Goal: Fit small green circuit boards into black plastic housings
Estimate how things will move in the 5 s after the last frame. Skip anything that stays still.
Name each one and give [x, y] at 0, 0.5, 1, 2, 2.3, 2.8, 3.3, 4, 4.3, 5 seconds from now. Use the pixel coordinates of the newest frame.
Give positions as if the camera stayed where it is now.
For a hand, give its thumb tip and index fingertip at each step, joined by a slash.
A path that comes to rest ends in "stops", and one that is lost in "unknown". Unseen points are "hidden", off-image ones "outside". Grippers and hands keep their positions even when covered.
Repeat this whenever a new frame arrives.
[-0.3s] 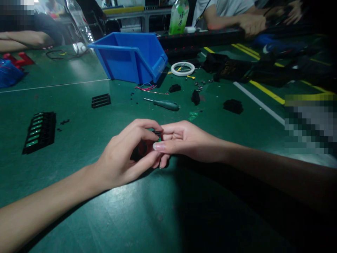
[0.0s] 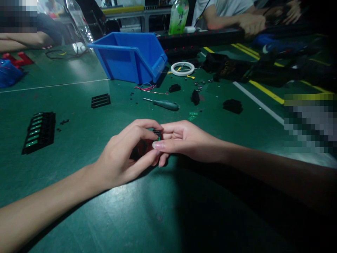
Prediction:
left hand: [158, 153]/[159, 142] [158, 153]/[160, 142] [158, 153]/[159, 143] [159, 153]/[158, 145] [158, 153]/[158, 145] [160, 154]/[161, 141] [170, 165]/[170, 140] [180, 160]/[168, 145] [178, 161]/[168, 147] [178, 164]/[168, 149]
right hand: [150, 149]/[149, 148] [151, 148]/[150, 149] [150, 149]/[150, 149] [150, 149]/[150, 150] [150, 149]/[150, 150] [151, 148]/[150, 150] [151, 153]/[148, 150] [151, 154]/[144, 147] [149, 155]/[142, 148] [151, 155]/[147, 152]

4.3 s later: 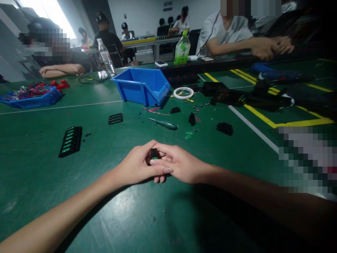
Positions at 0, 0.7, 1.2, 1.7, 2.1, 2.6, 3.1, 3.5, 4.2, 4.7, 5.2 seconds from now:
right hand: [149, 165]/[144, 160] [150, 166]/[148, 163] [153, 166]/[151, 165] [152, 166]/[147, 163] [151, 166]/[149, 164] [151, 165]/[151, 165] [151, 166]/[150, 164] stops

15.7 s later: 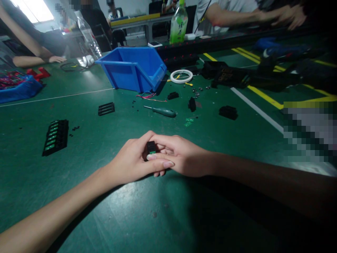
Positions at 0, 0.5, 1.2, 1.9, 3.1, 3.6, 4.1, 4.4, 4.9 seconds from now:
black plastic housing with green circuit board: [152, 148] [152, 148] [152, 148] [152, 148] [152, 148] [153, 149] [154, 154] [154, 155] [152, 149]
left hand: [170, 166]/[163, 153] [171, 165]/[164, 153] [170, 166]/[163, 154] [169, 166]/[163, 153] [169, 165]/[163, 152] [170, 166]/[162, 154] [177, 172]/[163, 156] [178, 175]/[165, 156] [172, 163]/[162, 153]
right hand: [147, 158]/[149, 158] [147, 157]/[147, 157] [149, 158]/[148, 158] [150, 159]/[146, 157] [149, 159]/[146, 157] [151, 161]/[147, 158] [155, 162]/[146, 157] [155, 164]/[143, 157] [149, 162]/[147, 156]

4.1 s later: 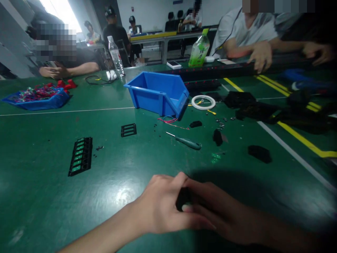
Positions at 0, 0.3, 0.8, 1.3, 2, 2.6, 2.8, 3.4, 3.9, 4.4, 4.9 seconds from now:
black plastic housing with green circuit board: [184, 199] [183, 200] [182, 192] [182, 188] stops
left hand: [212, 228]/[189, 197] [214, 234]/[192, 197] [205, 215]/[190, 196] [203, 205]/[190, 189] [201, 210]/[190, 191] [202, 213]/[190, 193] [202, 211]/[191, 193] [203, 214]/[192, 194] [204, 212]/[192, 192] [203, 212]/[192, 193] [201, 210]/[191, 191]
right hand: [187, 211]/[174, 199] [186, 214]/[170, 198] [181, 210]/[175, 198] [175, 200]/[167, 188] [178, 206]/[173, 193] [180, 207]/[174, 193] [179, 205]/[173, 193] [179, 205]/[180, 198] [179, 205]/[180, 197] [179, 206]/[177, 196] [178, 206]/[173, 194]

